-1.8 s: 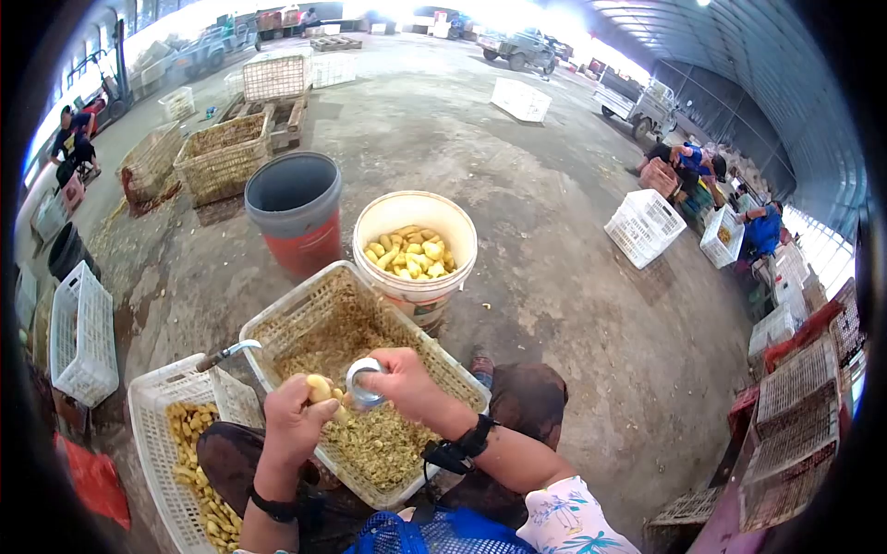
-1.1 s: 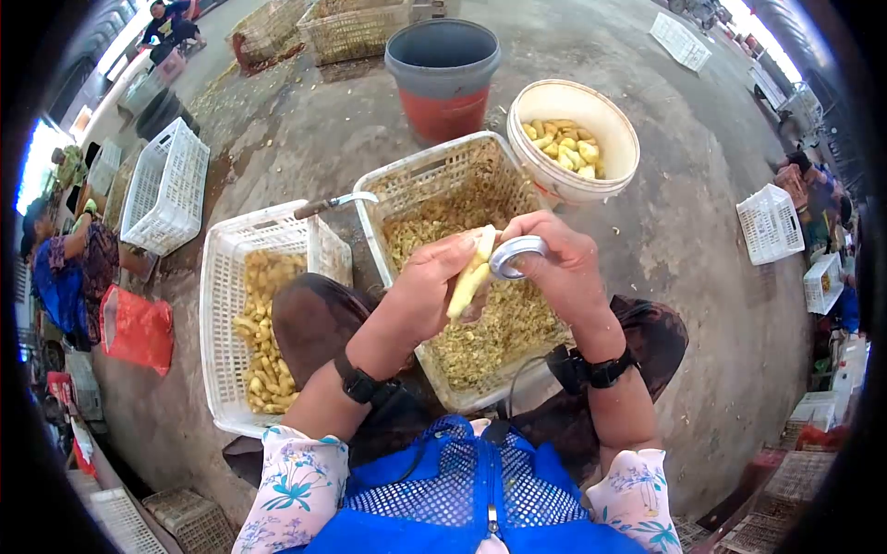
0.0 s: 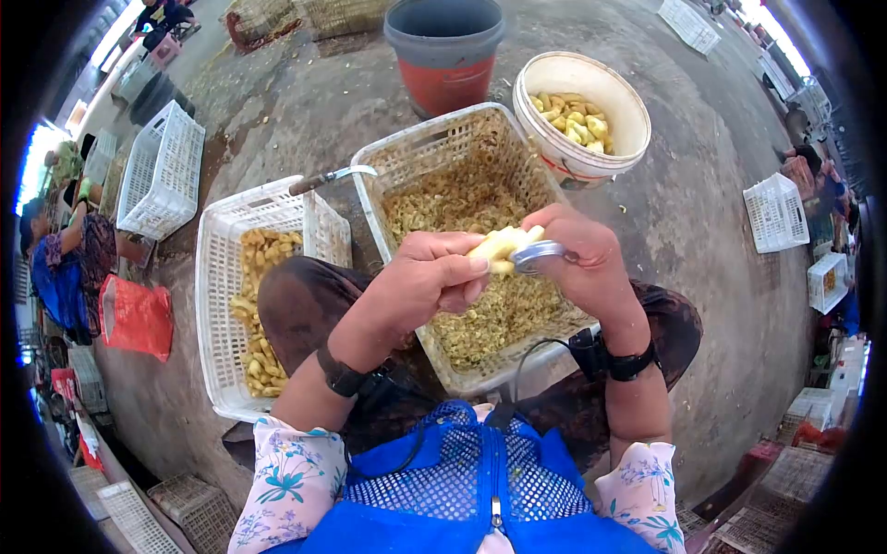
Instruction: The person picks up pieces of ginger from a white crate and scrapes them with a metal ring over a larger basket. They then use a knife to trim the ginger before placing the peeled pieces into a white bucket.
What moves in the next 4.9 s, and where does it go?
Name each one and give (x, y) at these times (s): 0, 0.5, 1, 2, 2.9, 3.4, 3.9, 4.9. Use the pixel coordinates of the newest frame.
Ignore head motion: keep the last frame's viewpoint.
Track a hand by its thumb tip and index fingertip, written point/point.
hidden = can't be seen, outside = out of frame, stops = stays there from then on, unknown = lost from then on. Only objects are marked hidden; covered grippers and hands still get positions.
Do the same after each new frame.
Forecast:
round metal scraping ring: (538, 255) (540, 245) (526, 259) (540, 236) (558, 244) (570, 224) (525, 243) (521, 246)
long knobby ginger piece: (500, 248) (500, 238) (488, 255) (485, 265) (500, 252) (481, 242) stops
left hand: (484, 261)/(503, 263) (485, 253)/(496, 267) (492, 272)/(494, 250) (477, 282)/(476, 272) (481, 265)/(496, 255) (474, 266)/(473, 232) (491, 264)/(498, 234) (494, 262)/(494, 236)
right hand: (527, 261)/(530, 248) (534, 239)/(544, 235) (521, 262)/(526, 251) (536, 236)/(539, 234) (546, 244)/(539, 224) (559, 220)/(553, 205) (517, 237)/(513, 225) (519, 239)/(508, 226)

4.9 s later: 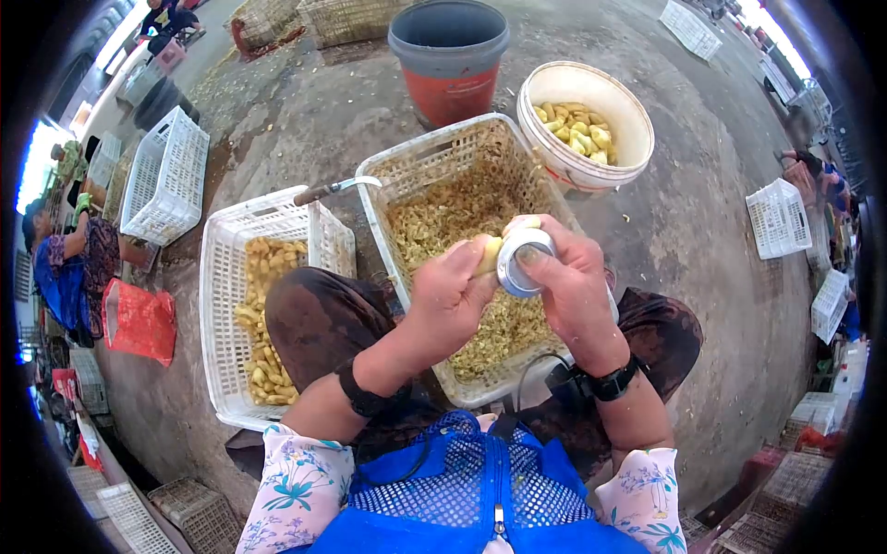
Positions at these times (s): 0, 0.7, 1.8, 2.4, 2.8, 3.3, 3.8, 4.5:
round metal scraping ring: (525, 262) (523, 266) (572, 257) (547, 275) (546, 287) (517, 321) (519, 319) (530, 278)
long knobby ginger piece: (491, 252) (488, 252) (487, 257) (479, 274) (504, 275) (505, 301) (509, 301) (501, 268)
left hand: (499, 277)/(499, 251) (489, 275)/(497, 243) (486, 281)/(495, 267) (486, 291)/(493, 244) (490, 293)/(497, 260) (492, 318)/(501, 292) (492, 316)/(498, 303) (489, 277)/(504, 273)
right hand: (524, 255)/(513, 241) (521, 260)/(506, 240) (566, 255)/(553, 231) (539, 281)/(541, 267) (536, 293)/(552, 283) (528, 313)/(521, 310) (519, 320)/(525, 309) (527, 273)/(526, 264)

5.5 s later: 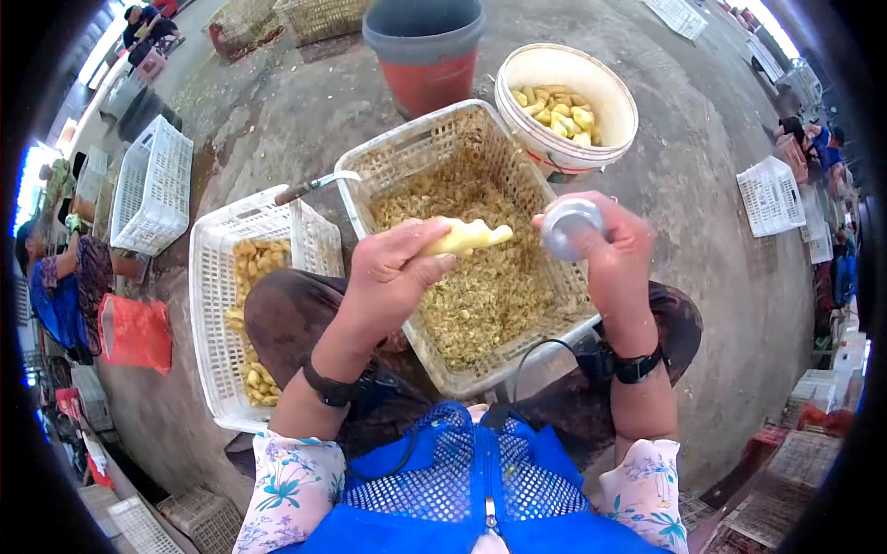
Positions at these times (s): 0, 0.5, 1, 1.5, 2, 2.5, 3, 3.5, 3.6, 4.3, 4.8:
round metal scraping ring: (572, 229) (550, 236) (521, 259) (556, 230) (602, 252) (566, 269) (530, 273) (493, 296) (496, 288) (420, 254) (536, 238)
long knobby ginger piece: (466, 237) (469, 223) (485, 242) (478, 235) (558, 122) stops
short stubby ginger piece: hidden hidden hidden hidden hidden hidden hidden hidden (306, 323) (371, 270) (496, 238)
left hand: (453, 264)/(452, 227) (445, 235)/(469, 226) (460, 249)/(489, 252) (472, 237)/(500, 270) (573, 118)/(578, 132) (225, 267)/(226, 256) (293, 337)/(293, 338) (327, 340)/(326, 340) (308, 323)/(310, 322) (381, 291)/(384, 248) (498, 259)/(508, 220)
right hand: (562, 219)/(561, 217) (553, 234)/(541, 219) (518, 257)/(521, 243) (550, 232)/(556, 218) (593, 253)/(602, 240) (566, 266)/(555, 258) (526, 275)/(523, 269) (492, 294)/(488, 289) (496, 285)/(491, 281) (414, 255)/(409, 238) (535, 229)/(532, 218)

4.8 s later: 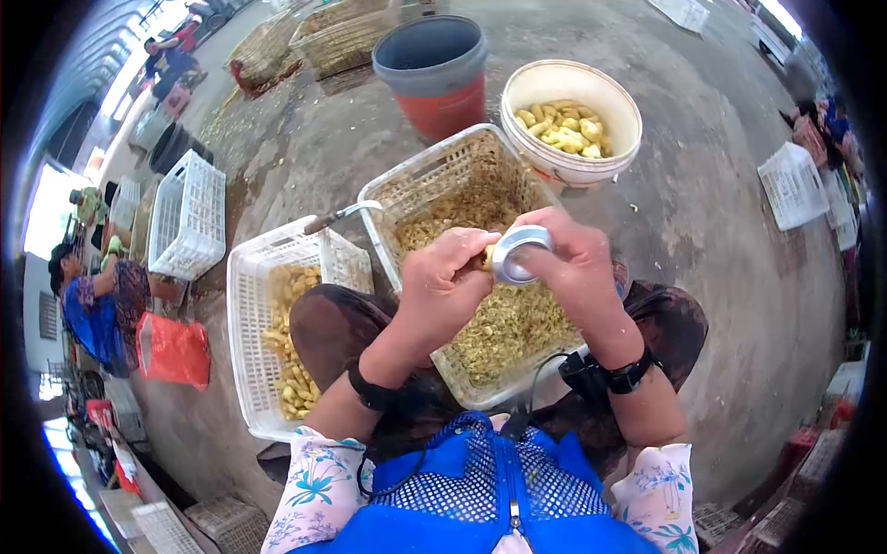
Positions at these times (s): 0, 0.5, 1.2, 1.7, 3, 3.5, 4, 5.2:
round metal scraping ring: (523, 255) (520, 257) (518, 263) (511, 272) (531, 261) (541, 247) (522, 258) (506, 275)
short stubby ginger piece: (488, 258) (486, 267) (477, 278) (481, 289) (482, 280) (477, 278) (475, 277) (469, 289)
left hand: (492, 276)/(498, 241) (485, 272)/(494, 257) (467, 271)/(487, 258) (474, 276)/(491, 264) (477, 286)/(502, 272) (463, 271)/(496, 265) (458, 264)/(490, 277) (465, 276)/(483, 286)
right hand: (521, 247)/(518, 237) (517, 254)/(517, 252) (517, 262)/(507, 250) (507, 267)/(506, 261) (523, 265)/(518, 257) (530, 245)/(529, 244) (517, 253)/(517, 249) (504, 270)/(507, 266)

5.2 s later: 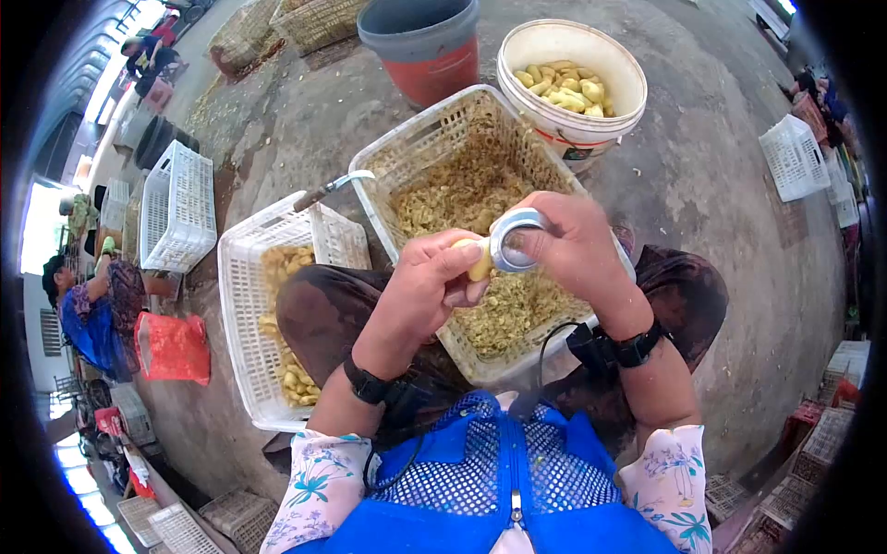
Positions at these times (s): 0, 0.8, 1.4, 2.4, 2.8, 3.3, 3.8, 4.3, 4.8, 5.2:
round metal scraping ring: (518, 240) (521, 237) (518, 236) (554, 224) (515, 275) (537, 218) (516, 247) (495, 266) (508, 249) (515, 245)
short stubby ginger piece: (477, 258) (475, 246) (475, 248) (466, 260) (474, 288) (479, 270) (469, 245) (469, 241) stops
left hand: (472, 243)/(491, 254) (458, 233)/(478, 246) (461, 234)/(486, 234) (441, 242)/(477, 245) (472, 258)/(490, 272) (463, 248)/(485, 257) (466, 263)/(484, 236) (463, 239)/(490, 218) (462, 244)/(477, 214) (469, 249)/(479, 202)
right hand: (515, 234)/(518, 230) (524, 238)/(513, 226) (513, 236)/(506, 225) (546, 228)/(533, 211) (510, 280)/(506, 268) (530, 223)/(529, 213) (509, 247)/(507, 238) (509, 260)/(495, 246) (503, 249)/(499, 239) (505, 243)/(500, 230)

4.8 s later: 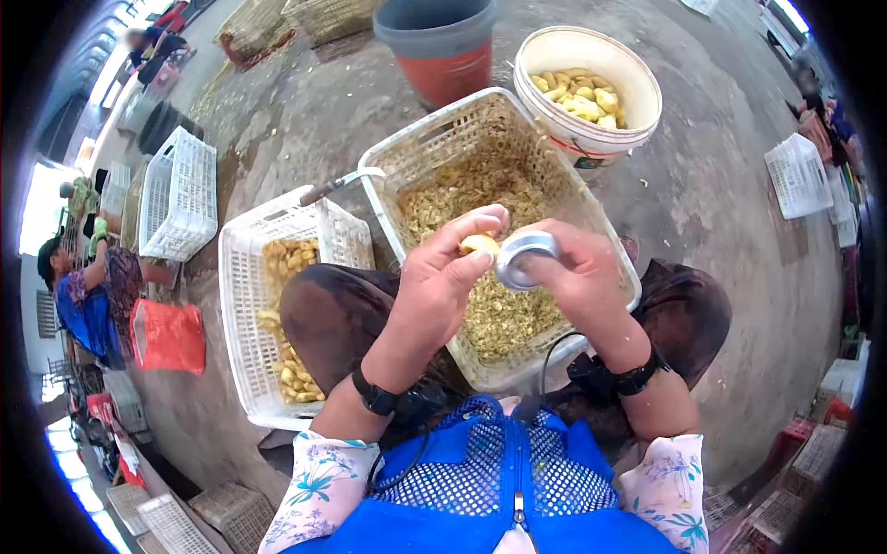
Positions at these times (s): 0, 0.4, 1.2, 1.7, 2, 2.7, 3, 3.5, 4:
round metal scraping ring: (527, 259) (534, 255) (543, 249) (536, 250) (550, 240) (539, 249) (539, 256) (540, 258) (533, 260)
short stubby ginger piece: (480, 248) (486, 247) (493, 264) (494, 270) (493, 269) (491, 258) (494, 266) stops
left hand: (482, 252)/(497, 222) (489, 258)/(500, 210) (497, 286)/(510, 254) (498, 289)/(507, 263) (487, 271)/(504, 253) (477, 242)/(507, 255) (503, 277)/(511, 251) (495, 292)/(512, 248) (490, 287)/(505, 253)
right hand: (522, 260)/(518, 248) (524, 253)/(519, 240) (541, 249)/(544, 246) (536, 248)/(539, 246) (544, 239)/(537, 227) (532, 248)/(527, 238) (532, 254)/(529, 245) (536, 255)/(531, 250) (529, 256)/(532, 254)

